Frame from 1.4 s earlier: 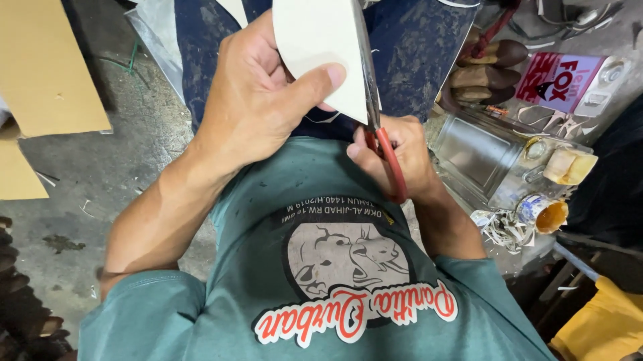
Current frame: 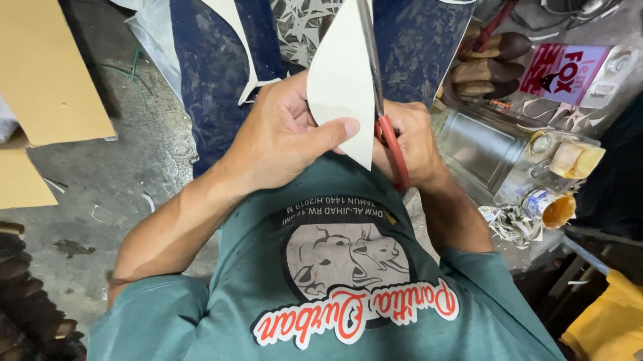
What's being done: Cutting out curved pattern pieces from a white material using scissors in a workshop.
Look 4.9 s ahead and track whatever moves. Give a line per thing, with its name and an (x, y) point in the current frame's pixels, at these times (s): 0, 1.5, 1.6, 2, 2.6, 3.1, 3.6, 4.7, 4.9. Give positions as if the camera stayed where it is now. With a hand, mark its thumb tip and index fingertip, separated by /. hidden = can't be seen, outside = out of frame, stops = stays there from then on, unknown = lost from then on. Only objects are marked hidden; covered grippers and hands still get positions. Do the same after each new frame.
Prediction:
red-handled scissors: (381, 112) (383, 144) stops
long white strip: (229, 20) (229, 20) (229, 20) (229, 20) (229, 20) outside (216, 10) (266, 41) (261, 45)
white leaf-shaped template: (343, 80) outside outside outside (426, 18) (449, 57) (466, 39) (327, 27) (302, 30)
white leaf-shaped cut piece: (345, 82) outside outside outside hidden hidden hidden hidden hidden
left hand: (347, 132)/(356, 103) (317, 22)/(337, 3) (322, 12)/outside outside outside (229, 10)/outside (253, 64)/(242, 28) (285, 77)/(287, 53) (285, 80)/(289, 57)

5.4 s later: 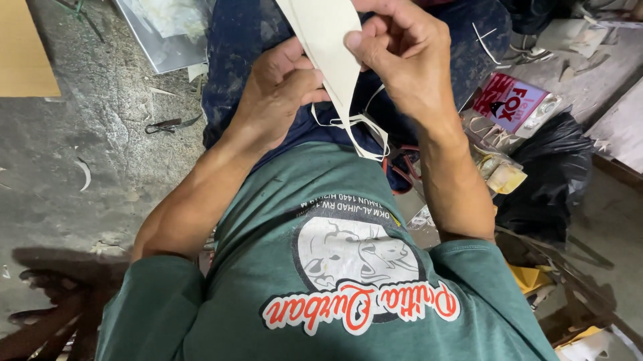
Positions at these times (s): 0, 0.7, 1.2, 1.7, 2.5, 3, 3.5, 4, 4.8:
red-handled scissors: (402, 160) (402, 160) (402, 160) (387, 150) (413, 134) (408, 132) (409, 141) (414, 142) (417, 145)
long white strip: (306, 35) (312, 25) (322, 19) outside outside outside outside (367, 1) (380, 25)
white leaf-shaped template: (332, 42) (330, 42) (341, 46) (357, 41) (454, 32) (434, 39) (424, 45) (420, 54) (416, 78)
left hand: (319, 80)/(337, 48) (333, 72)/(342, 48) (343, 84)/(348, 57) (368, 78)/(362, 47) (448, 6)/outside (425, 15)/outside (429, 43)/outside (427, 75)/(421, 28) (421, 108)/(424, 80)
right hand: (350, 42)/(355, 7) (350, 45)/(354, 9) (361, 57)/(358, 48) (396, 170)/(408, 153) (383, 176)/(385, 156) (381, 175)/(374, 147) (377, 172)/(382, 167) (385, 176)/(389, 172) (392, 181)/(396, 176)

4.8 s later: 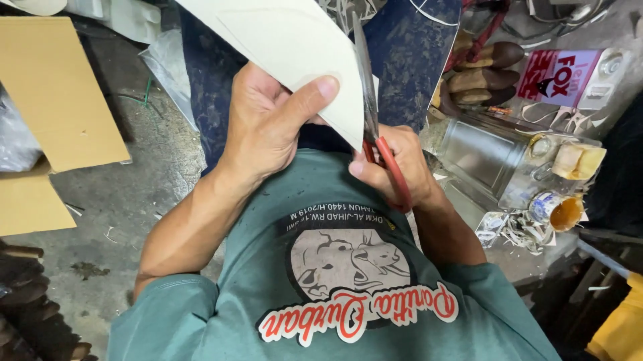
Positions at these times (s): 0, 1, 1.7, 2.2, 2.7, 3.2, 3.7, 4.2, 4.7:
red-handled scissors: (371, 130) (375, 134) (364, 133) (354, 132) (347, 129) (334, 131) (325, 130) (311, 126) (308, 126)
long white strip: (281, 38) (316, 52) (294, 57) (254, 58) (219, 58) (209, 60) (216, 63) (236, 61) (264, 72)
white leaf-shaped template: (313, 68) (331, 88) (319, 101) (302, 106) (293, 112) (283, 124) (282, 135) (291, 142) (300, 152)
left hand: (325, 92)/(325, 68) (337, 127)/(342, 94) (323, 138)/(331, 97) (309, 141)/(317, 103) (295, 146)/(303, 115) (283, 157)/(291, 133) (286, 161)/(295, 147) (295, 169)/(304, 146) (302, 172)/(313, 148)
right hand: (354, 168)/(361, 164) (361, 177)/(373, 174) (351, 173)/(364, 168) (349, 173)/(357, 167) (344, 169)/(355, 163) (338, 170)/(348, 166) (326, 164)/(345, 164) (321, 156)/(339, 155) (327, 154)/(342, 155)

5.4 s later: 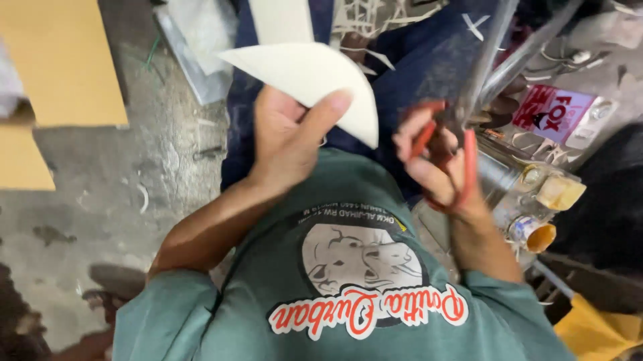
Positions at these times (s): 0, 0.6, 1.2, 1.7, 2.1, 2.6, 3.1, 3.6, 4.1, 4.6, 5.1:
red-handled scissors: (462, 118) (497, 83) (409, 134) (406, 139) (408, 142) (407, 146) (410, 150) (410, 146) (416, 136) (461, 110) (437, 145)
white leaf-shaped template: (316, 80) (423, 126) (405, 51) (401, 58) (401, 63) (398, 75) (405, 94) (407, 101) (405, 114) (406, 102) (469, 110)
white leaf-shaped cut piece: (311, 80) (412, 124) (392, 50) (388, 57) (389, 61) (387, 72) (394, 92) (397, 99) (397, 113) (386, 114) outside
left hand: (338, 106)/(331, 75) (400, 160)/(413, 140) (394, 43)/(394, 26) (397, 51)/(400, 25) (397, 68)/(400, 48) (399, 99)/(404, 57) (398, 128)/(408, 87) (399, 143)/(407, 108) (397, 163)/(408, 133) (408, 141)/(398, 117) outside
right hand: (410, 169)/(409, 139) (445, 108)/(452, 81) (391, 176)/(381, 155) (387, 179)/(383, 165) (384, 175)/(390, 177) (384, 180)/(389, 183) (384, 179)/(386, 172) (382, 178)/(387, 165) (386, 164)/(396, 157) (410, 140)/(413, 122) (426, 163)/(439, 159)

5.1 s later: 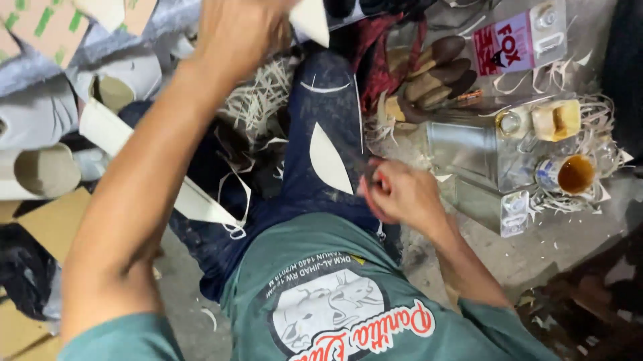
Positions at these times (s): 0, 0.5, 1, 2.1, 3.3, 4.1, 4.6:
red-handled scissors: (368, 172) (351, 189) (345, 204) stops
long white strip: (181, 191) (181, 191) (164, 157) (213, 173) (231, 161) (228, 167) (227, 173)
white leaf-shaped template: (329, 160) (329, 160) (335, 161) (328, 141) (232, 196) (224, 201) (230, 201)
right hand: (371, 190)/(378, 182) (368, 211)/(369, 182) (347, 161)/(354, 143) (349, 152)/(345, 132) (285, 175)/(284, 165) (278, 179)/(277, 169) (291, 166)/(283, 156)

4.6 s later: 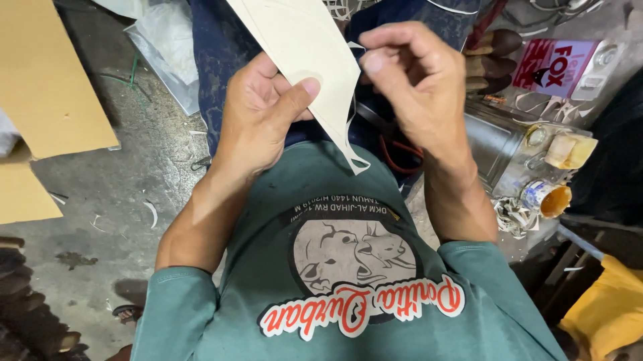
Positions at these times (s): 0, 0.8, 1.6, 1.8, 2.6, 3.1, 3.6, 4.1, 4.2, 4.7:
red-handled scissors: (390, 138) (393, 132) (375, 124) (373, 125) (381, 127) (382, 132) (387, 122) (388, 124) (388, 123) (383, 126)
long white strip: (286, 30) outside outside outside (275, 9) (279, 18) (294, 28) (302, 31) (304, 32) (306, 38)
white leaf-shaped template: (316, 62) (279, 32) (315, 3) (315, 9) (318, 45) (316, 51) (326, 60) (329, 66) (331, 70) (327, 76)
left hand: (312, 91)/(314, 56) (309, 71)/(299, 49) outside (292, 0)/outside (333, 61)/(339, 46) (335, 67)/(342, 49) (341, 81)/(349, 62) (347, 94)/(354, 73) (347, 99)/(354, 80) (338, 108)/(343, 91)
right hand: (372, 60)/(367, 41) (404, 159)/(413, 138) (353, 166)/(352, 148) (350, 167)/(352, 152) (353, 158)/(354, 139) (359, 158)/(366, 158) (362, 162)/(369, 153) (368, 165)/(377, 161) (367, 163)/(374, 156) (363, 169)/(372, 165)

